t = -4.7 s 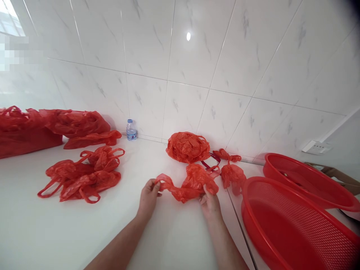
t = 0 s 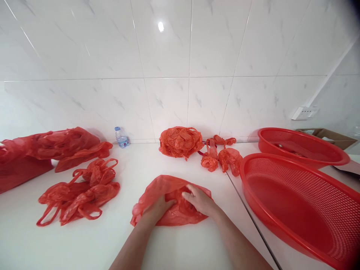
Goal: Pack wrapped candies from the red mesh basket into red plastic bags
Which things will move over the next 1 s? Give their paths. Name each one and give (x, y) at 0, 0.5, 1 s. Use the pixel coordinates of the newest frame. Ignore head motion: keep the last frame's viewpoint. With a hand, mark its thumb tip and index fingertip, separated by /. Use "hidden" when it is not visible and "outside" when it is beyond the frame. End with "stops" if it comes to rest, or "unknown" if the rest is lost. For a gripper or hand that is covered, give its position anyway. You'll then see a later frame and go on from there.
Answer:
red plastic bag: (172, 201) (182, 196) (181, 199)
right hand: (185, 194)/(188, 197) (191, 188)/(195, 181) (192, 201)/(191, 186)

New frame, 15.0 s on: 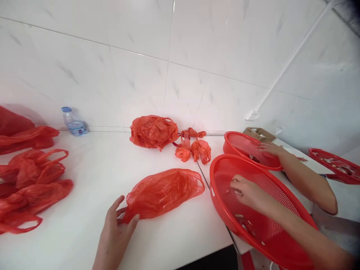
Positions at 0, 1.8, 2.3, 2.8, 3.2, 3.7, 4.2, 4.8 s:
red plastic bag: (163, 194) (162, 195) (162, 193) (165, 193) (160, 193) (165, 191) (167, 191) (163, 207)
handful of wrapped candies: (234, 191) (165, 190) (165, 190) (165, 190) (165, 190) (165, 190) (165, 190) hidden
handful of wrapped candies: (246, 224) hidden hidden (235, 188) (170, 196) (169, 183) (169, 183) hidden
left hand: (138, 212)/(123, 197) (139, 213)/(132, 201) (139, 214)/(131, 200) (136, 215)/(133, 201) (135, 216)/(134, 202) (135, 214)/(133, 201) (135, 214)/(133, 215) (112, 157)/(107, 164)

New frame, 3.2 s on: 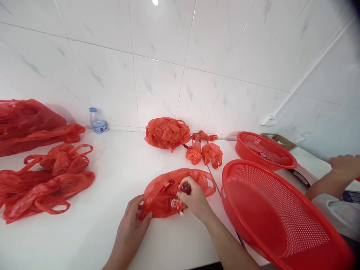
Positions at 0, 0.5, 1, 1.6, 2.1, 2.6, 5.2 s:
red plastic bag: (172, 193) (176, 192) (178, 191) (179, 205) (182, 191) (176, 183) (182, 197)
handful of wrapped candies: (182, 197) (180, 184) (180, 184) hidden hidden hidden hidden
left hand: (148, 212)/(147, 198) (148, 210)/(146, 198) (148, 210)/(146, 211) (137, 153)/(132, 160) (131, 165)/(123, 159) (161, 187)/(157, 168) (171, 172)/(174, 170)
right hand: (180, 195)/(180, 191) (213, 228)/(211, 227) (211, 199)/(218, 185) (235, 174)/(233, 179) (232, 185)/(232, 173) (193, 181)/(196, 159) (180, 167)/(179, 177)

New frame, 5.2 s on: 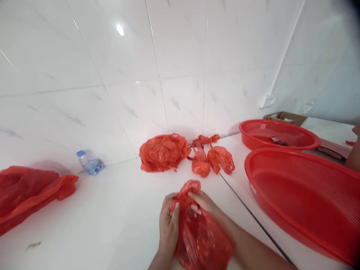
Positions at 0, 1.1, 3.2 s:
red plastic bag: (201, 236) (203, 236) (69, 242)
left hand: (179, 204)/(183, 199) (185, 205)/(181, 208) (89, 244)/(66, 239)
right hand: (188, 193)/(190, 205) (195, 197)/(190, 192) (197, 190)/(196, 194)

